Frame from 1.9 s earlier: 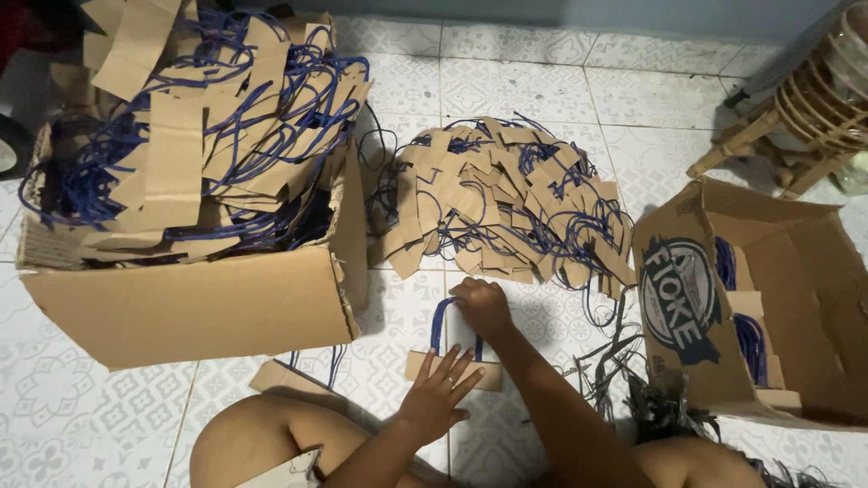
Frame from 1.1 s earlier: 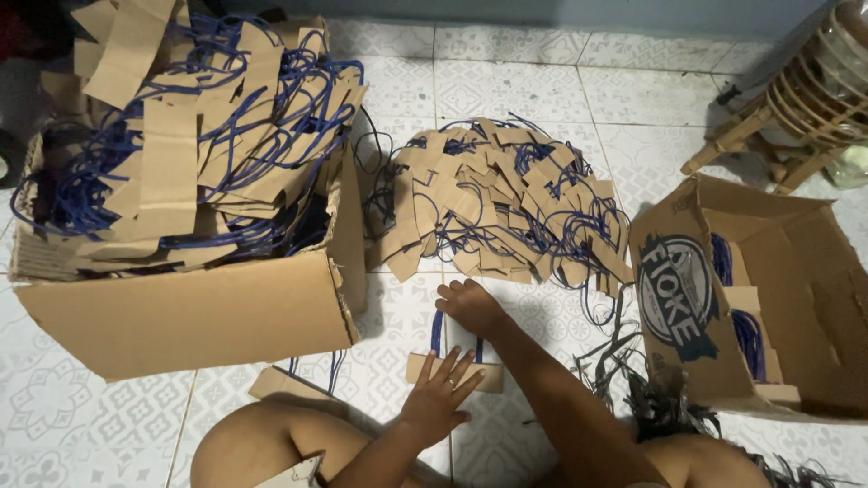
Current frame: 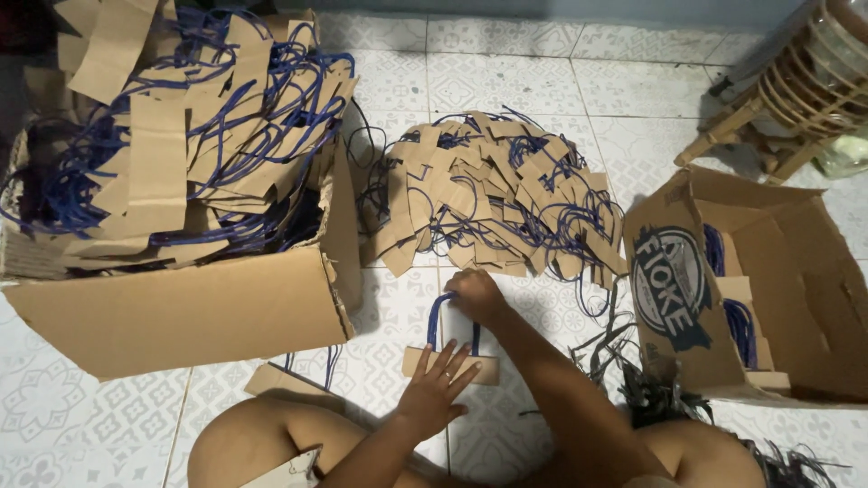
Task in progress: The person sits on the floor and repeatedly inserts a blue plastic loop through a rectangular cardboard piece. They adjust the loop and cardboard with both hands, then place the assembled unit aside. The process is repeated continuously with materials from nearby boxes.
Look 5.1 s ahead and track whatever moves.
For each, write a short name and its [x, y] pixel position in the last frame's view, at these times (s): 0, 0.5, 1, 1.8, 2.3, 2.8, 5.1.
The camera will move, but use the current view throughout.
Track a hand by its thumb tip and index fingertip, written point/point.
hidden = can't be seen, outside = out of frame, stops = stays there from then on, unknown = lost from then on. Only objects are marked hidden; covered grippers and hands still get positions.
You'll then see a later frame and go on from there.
stack of cardboard strips with blue loops: [452, 363] [456, 351] [453, 344] [454, 335] [455, 331] [448, 335] [454, 341]
left hand: [469, 410]/[480, 364] [453, 374]/[455, 316] [421, 362]/[420, 323] [418, 353]/[425, 311] [413, 349]/[426, 307] [414, 353]/[425, 313] [432, 323]/[422, 300]
right hand: [449, 296]/[447, 290] [480, 308]/[491, 305] [471, 300]/[478, 299] [485, 314]/[487, 331] [476, 341]/[490, 311] [479, 353]/[478, 329] unknown

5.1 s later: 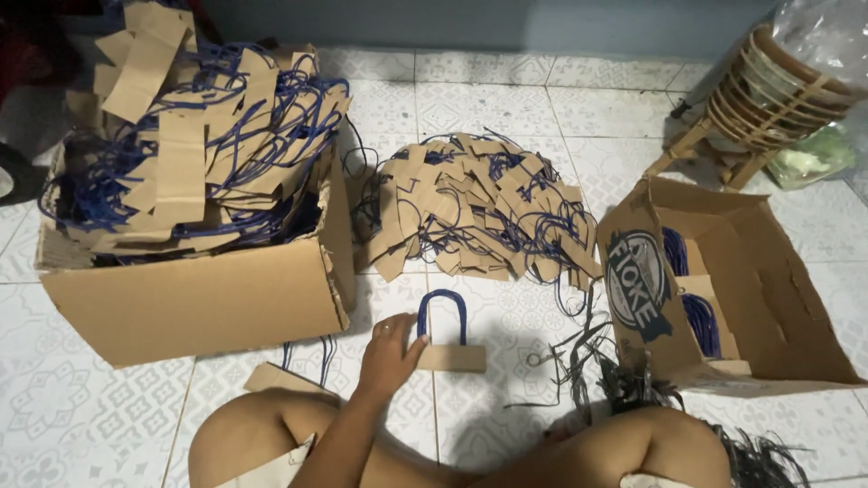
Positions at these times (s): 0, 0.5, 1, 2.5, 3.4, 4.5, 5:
stack of cardboard strips with blue loops: [446, 355] [427, 372] [427, 381] [451, 371] [451, 371] [448, 363] [443, 361]
cardboard strip with blue loop: hidden hidden [381, 236] [444, 356] [451, 367] [447, 356] [443, 360]
left hand: [425, 338]/[415, 316] [394, 275]/[379, 256] [392, 257]/[374, 254] [430, 356]/[426, 350] [441, 362]/[439, 352] [416, 371]/[419, 340] [411, 374]/[415, 345]

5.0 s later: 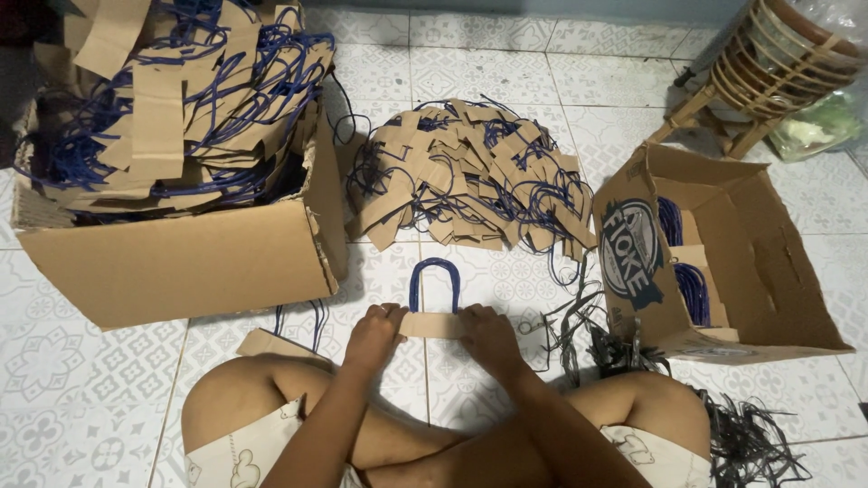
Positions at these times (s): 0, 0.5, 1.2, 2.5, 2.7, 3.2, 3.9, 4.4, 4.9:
left hand: [400, 338]/[405, 310] [400, 339]/[401, 311] [412, 344]/[410, 302] [423, 361]/[419, 318] [421, 359]/[418, 317] [421, 361]/[417, 316] [383, 312]/[373, 299] [392, 324]/[386, 306] [401, 341]/[396, 298]
right hand: [465, 337]/[460, 317] [462, 338]/[458, 316] [461, 338]/[466, 300] [453, 359]/[432, 327] [452, 357]/[432, 327] [453, 358]/[445, 316] [482, 306]/[483, 305] [470, 314]/[472, 307] [459, 337]/[461, 298]

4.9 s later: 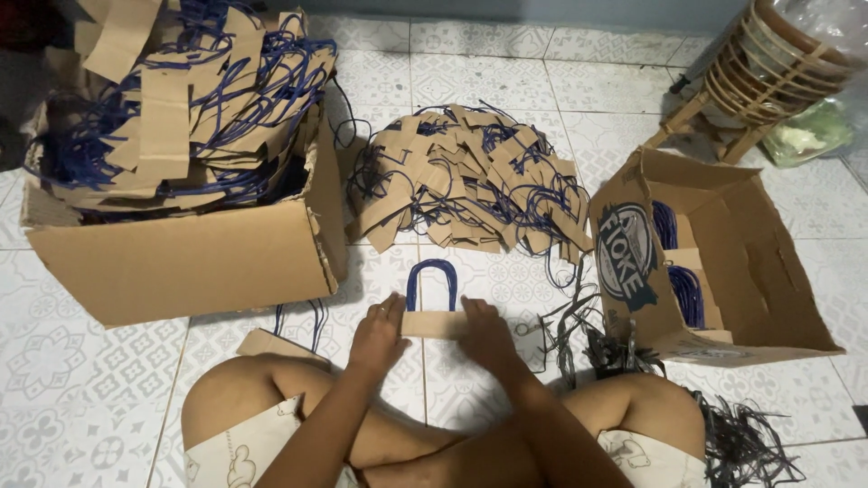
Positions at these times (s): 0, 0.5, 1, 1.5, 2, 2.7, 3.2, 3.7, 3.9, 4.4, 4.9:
stack of cardboard strips with blue loops: [433, 324] [432, 324] [434, 328] [438, 326] [423, 311] [434, 287] stops
cardboard strip with blue loop: [433, 324] [432, 325] [433, 328] [437, 327] [426, 318] [435, 304] stops
cardboard strip with blue loop: [385, 207] [385, 207] [385, 207] [385, 207] [385, 207] [385, 207] [385, 207] [437, 221] [463, 231] [468, 243] [507, 262]
cardboard strip with blue loop: hidden hidden hidden hidden hidden hidden hidden [400, 239] [420, 236] [415, 261] [395, 269]
cardboard strip with blue loop: hidden hidden hidden hidden hidden hidden hidden [418, 273] [435, 277] [442, 252] [426, 252]
left hand: [405, 343]/[400, 300] [401, 341]/[398, 315] [402, 342]/[400, 314] [415, 341]/[401, 304] [417, 320]/[417, 302] [403, 310]/[408, 296] [399, 306]/[403, 292] [412, 259]/[381, 249] [431, 267]/[397, 244] [412, 267]/[410, 268] [391, 267]/[381, 267]
right hand: [462, 339]/[464, 301] [463, 341]/[464, 320] [464, 344]/[461, 316] [458, 347]/[467, 304] [440, 264]/[442, 257] [396, 237]/[396, 221] [390, 256]/[390, 239] [435, 272]/[432, 253] [445, 268]/[453, 257] [453, 283]/[466, 285] [508, 293]/[508, 274]

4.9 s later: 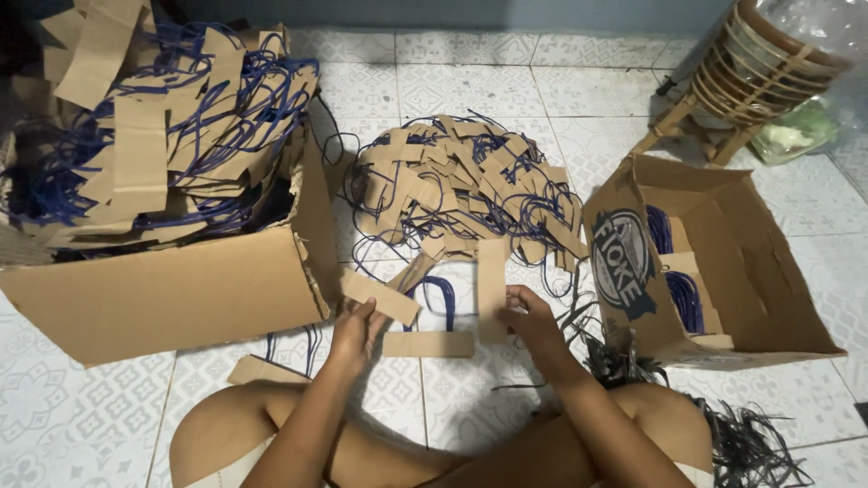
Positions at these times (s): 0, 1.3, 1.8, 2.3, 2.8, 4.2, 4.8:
stack of cardboard strips with blue loops: [429, 344] [429, 344] [429, 344] [398, 341] [411, 342] stops
cardboard strip with blue loop: [492, 289] [422, 333] [422, 333] [420, 341] [422, 341] [420, 350] [421, 351]
left hand: [375, 294]/[365, 293] [393, 333]/[393, 318] [390, 334]/[390, 318] [393, 359]/[391, 323] [392, 355]/[394, 332] [400, 368]/[413, 347] [400, 364]/[409, 337]
right hand: [496, 315]/[496, 296] [459, 322]/[456, 315] [459, 333]/[457, 322] [452, 355]/[455, 326] [454, 355]/[452, 333] [449, 371]/[439, 354] [442, 362]/[440, 341]

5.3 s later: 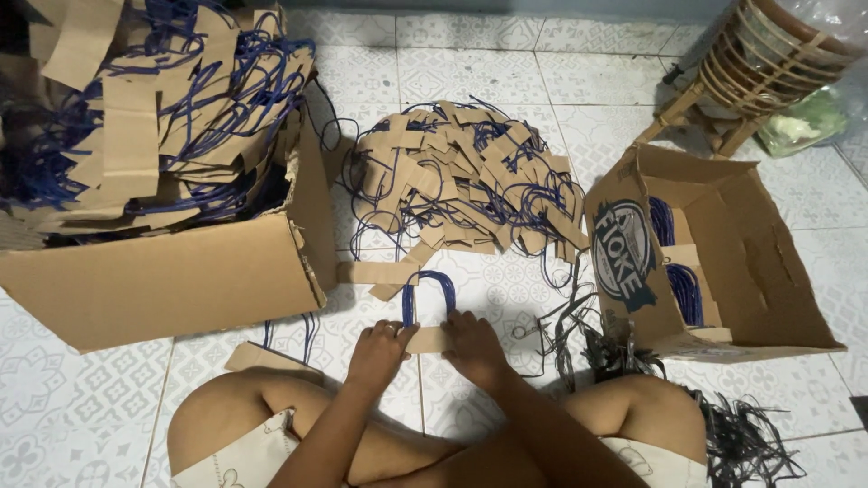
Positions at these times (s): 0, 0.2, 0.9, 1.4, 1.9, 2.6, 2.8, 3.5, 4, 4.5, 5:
cardboard strip with blue loop: [429, 340] [429, 342] [431, 337] [436, 335] [433, 336] [431, 337] [431, 335] [428, 306] [414, 314] [430, 331] [432, 330]
left hand: [407, 357]/[414, 329] [405, 357]/[414, 332] [403, 354]/[415, 325] [405, 354]/[415, 326] [403, 353]/[414, 325] [399, 357]/[400, 325] [397, 354]/[400, 321] [424, 341]/[418, 308] [415, 333]/[410, 326] [404, 326]/[397, 334] [395, 320]/[399, 328]
right hand: [445, 353]/[444, 331] [445, 355]/[444, 332] [442, 352]/[439, 358] [467, 332]/[467, 326] [464, 352]/[460, 337] [460, 352]/[459, 327] [463, 350]/[461, 321] [454, 321]/[473, 279] [458, 322]/[459, 318] [452, 326]/[457, 320] [469, 324]/[462, 316]

